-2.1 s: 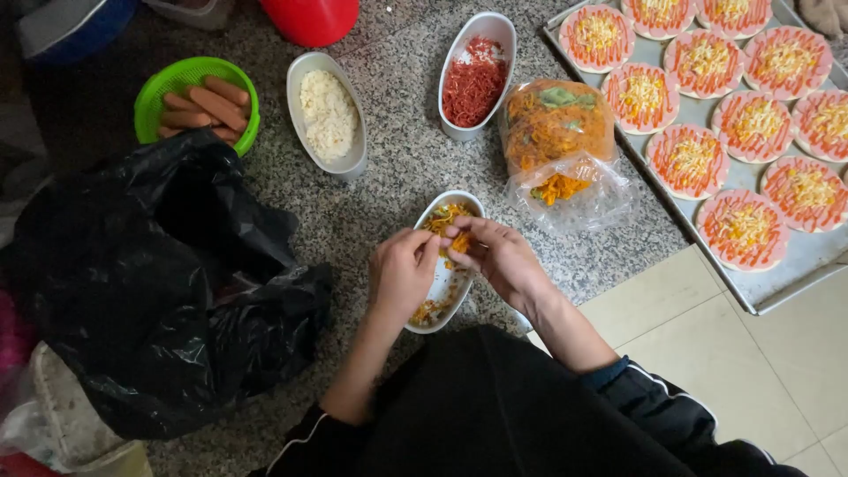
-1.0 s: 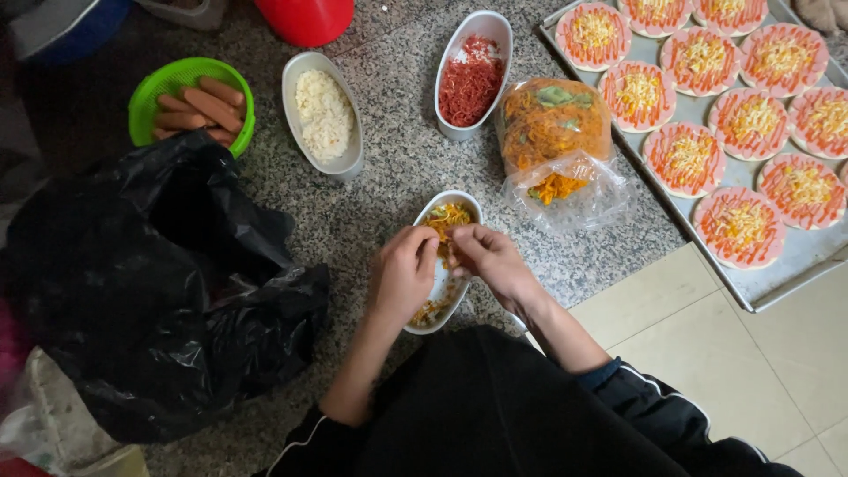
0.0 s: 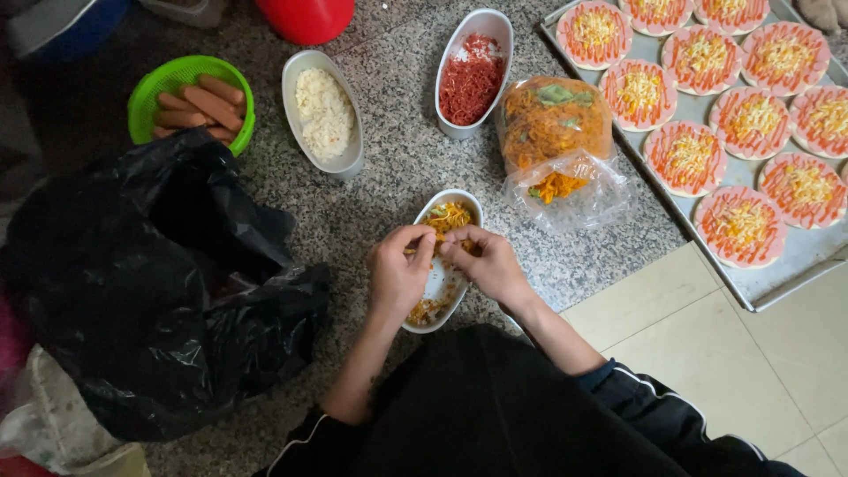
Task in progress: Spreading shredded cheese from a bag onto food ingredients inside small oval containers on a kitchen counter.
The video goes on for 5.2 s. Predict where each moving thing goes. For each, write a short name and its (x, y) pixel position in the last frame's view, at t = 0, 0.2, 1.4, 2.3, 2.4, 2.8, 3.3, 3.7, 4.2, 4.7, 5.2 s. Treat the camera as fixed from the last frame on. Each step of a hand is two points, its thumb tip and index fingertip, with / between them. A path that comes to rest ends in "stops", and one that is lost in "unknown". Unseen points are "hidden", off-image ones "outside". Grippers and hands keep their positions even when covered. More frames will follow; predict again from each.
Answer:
left hand: (431, 237)/(433, 234) (441, 244)/(441, 238) (438, 243)/(439, 241) (439, 241)/(439, 246) (441, 243)/(442, 247) (413, 232)/(418, 236) (432, 251)/(428, 251) (459, 260)/(454, 241) (429, 241)/(429, 243) (446, 254)/(444, 249) (433, 244)/(431, 243)
right hand: (443, 250)/(443, 241) (448, 237)/(449, 235) (455, 240)/(454, 241) (444, 248)/(446, 251) (443, 248)/(448, 254) (453, 250)/(455, 255) (441, 253)/(450, 254) (467, 234)/(448, 224) (459, 236)/(447, 229) (458, 245)/(445, 228) (448, 248)/(445, 252)

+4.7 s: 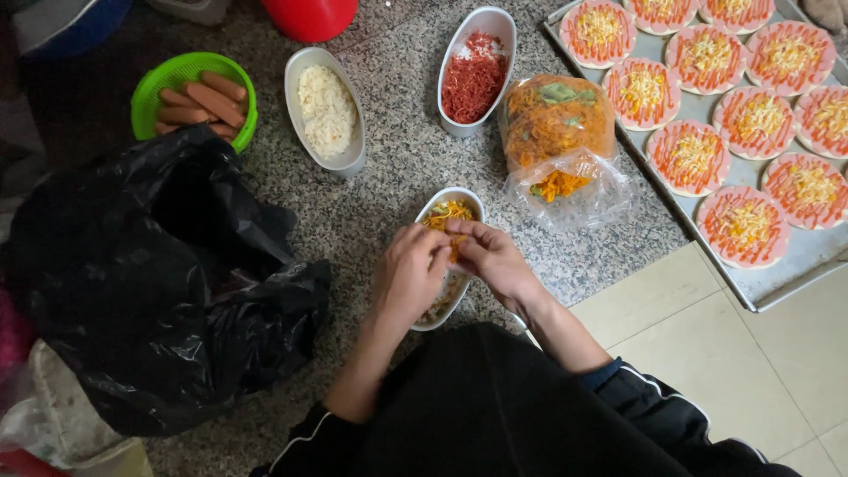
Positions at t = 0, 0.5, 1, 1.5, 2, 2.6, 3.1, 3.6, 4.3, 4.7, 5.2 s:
left hand: (446, 252)/(444, 247) (434, 242)/(431, 241) (436, 242)/(438, 245) (439, 242)/(442, 245) (432, 250)/(434, 244) (436, 238)/(440, 244) (436, 237)/(438, 243) (428, 236)/(431, 238) (444, 251)/(439, 252) (432, 251)/(426, 250) (432, 251)/(428, 251)
right hand: (458, 243)/(446, 226) (448, 246)/(445, 250) (444, 249)/(446, 244) (445, 245)/(442, 244) (468, 229)/(462, 229) (444, 248)/(444, 249) (447, 245)/(442, 250) (453, 244)/(453, 249) (445, 249)/(449, 259) (451, 250)/(457, 255) (448, 255)/(447, 248)

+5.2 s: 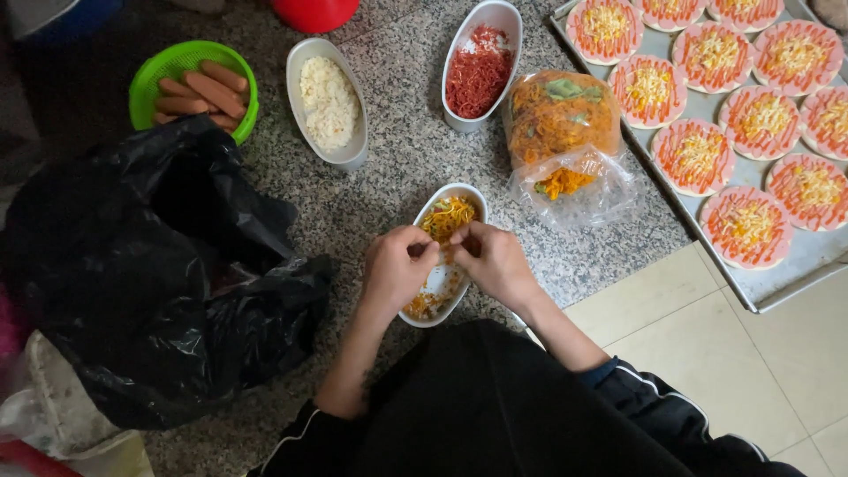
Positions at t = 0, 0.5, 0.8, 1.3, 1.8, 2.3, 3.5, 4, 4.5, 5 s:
left hand: (434, 247)/(430, 247) (436, 240)/(441, 233) (459, 250)/(457, 233) (465, 250)/(460, 239) (440, 235)/(442, 232) (420, 227)/(424, 225) (399, 216)/(401, 215) (443, 230)/(436, 218) (443, 244)/(443, 244) (445, 251)/(440, 252)
right hand: (451, 250)/(450, 244) (470, 226)/(452, 218) (468, 235)/(451, 209) (474, 220)/(449, 215) (461, 233)/(449, 229) (457, 239)/(445, 233) (462, 245)/(444, 247) (443, 244)/(442, 243) (444, 250)/(444, 246) (445, 260)/(445, 259)

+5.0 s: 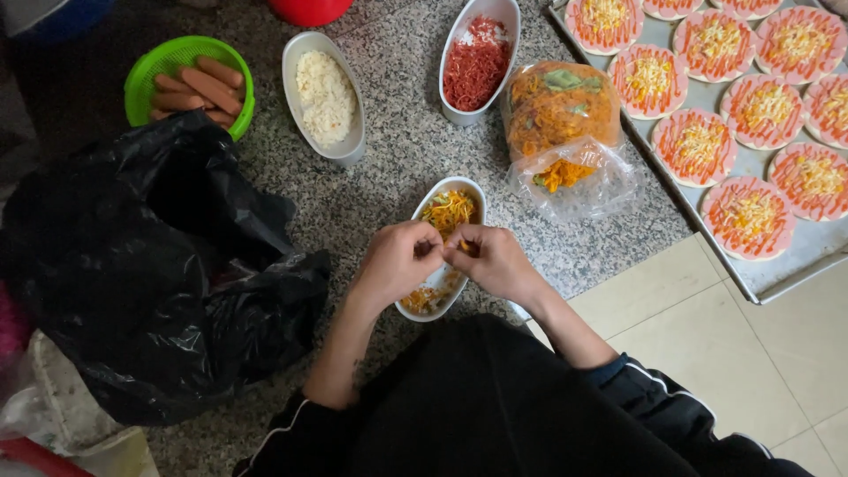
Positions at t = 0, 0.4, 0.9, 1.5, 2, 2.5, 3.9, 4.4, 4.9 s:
clump of orange shreds: (462, 245) (465, 240) (465, 239) (460, 240) (449, 236) (451, 232) (454, 242) (450, 238) (445, 240)
left hand: (443, 246)/(439, 247) (441, 245)/(437, 250) (443, 251)/(442, 251) (425, 246)/(420, 237) (430, 239)/(437, 234) (460, 245)/(453, 230) (448, 236)/(448, 235) (414, 213)/(414, 214) (438, 223)/(442, 220)
right hand: (444, 255)/(444, 254) (446, 245)/(444, 241) (442, 251)/(445, 248) (456, 241)/(454, 234) (452, 231)/(443, 227) (463, 225)/(443, 213) (459, 228)/(447, 226) (464, 238)/(451, 236) (449, 236)/(444, 239)

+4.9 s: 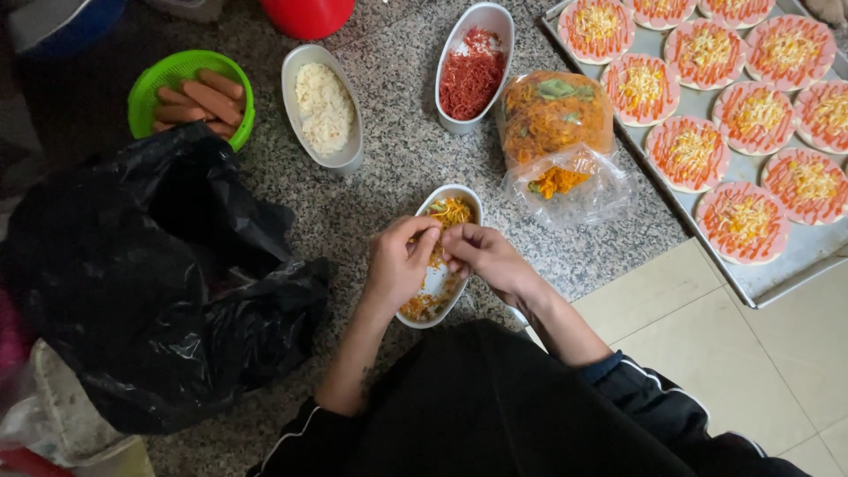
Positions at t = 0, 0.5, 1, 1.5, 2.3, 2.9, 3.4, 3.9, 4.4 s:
clump of orange shreds: (441, 246) (452, 237) (454, 236) (449, 239) (456, 240) (457, 245) (476, 234) (449, 242) (446, 231)
left hand: (434, 229)/(438, 227) (436, 233)/(444, 224) (441, 239)/(440, 235) (438, 242)/(436, 239) (435, 240)/(433, 240) (435, 247)/(431, 251) (409, 240)/(410, 233) (426, 246)/(436, 244) (448, 248)/(447, 243)
right hand: (446, 242)/(440, 245) (440, 241)/(439, 239) (444, 236)/(443, 240) (438, 242)/(444, 242) (439, 238)/(440, 241) (441, 250)/(441, 251) (463, 235)/(461, 235) (448, 243)/(455, 242) (458, 220)/(438, 227)

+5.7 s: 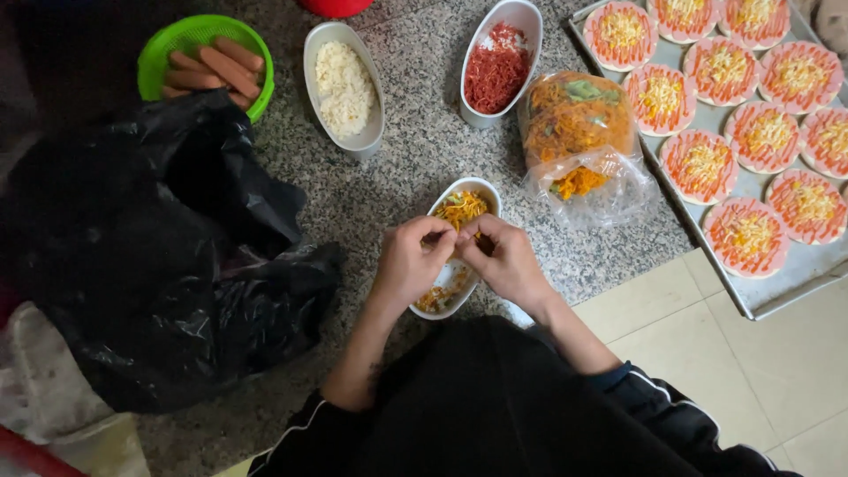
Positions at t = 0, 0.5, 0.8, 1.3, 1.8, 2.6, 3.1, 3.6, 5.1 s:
clump of orange shreds: (466, 236) (468, 241) (470, 237) (479, 230) (483, 229) (471, 232) (471, 237) (472, 237) (474, 231)
left hand: (454, 233)/(454, 231) (460, 235)/(459, 238) (458, 235)/(457, 239) (451, 228)/(451, 231) (447, 230)/(443, 235) (459, 238)/(458, 234) (453, 241)/(454, 242) (456, 246)/(453, 246) (472, 239)/(473, 222)
right hand: (458, 239)/(459, 239) (470, 234)/(467, 234) (468, 237)/(467, 235) (469, 230)/(469, 229) (475, 228)/(471, 229) (464, 232)/(464, 233) (463, 236)/(464, 239) (458, 241)/(457, 241) (482, 216)/(461, 207)

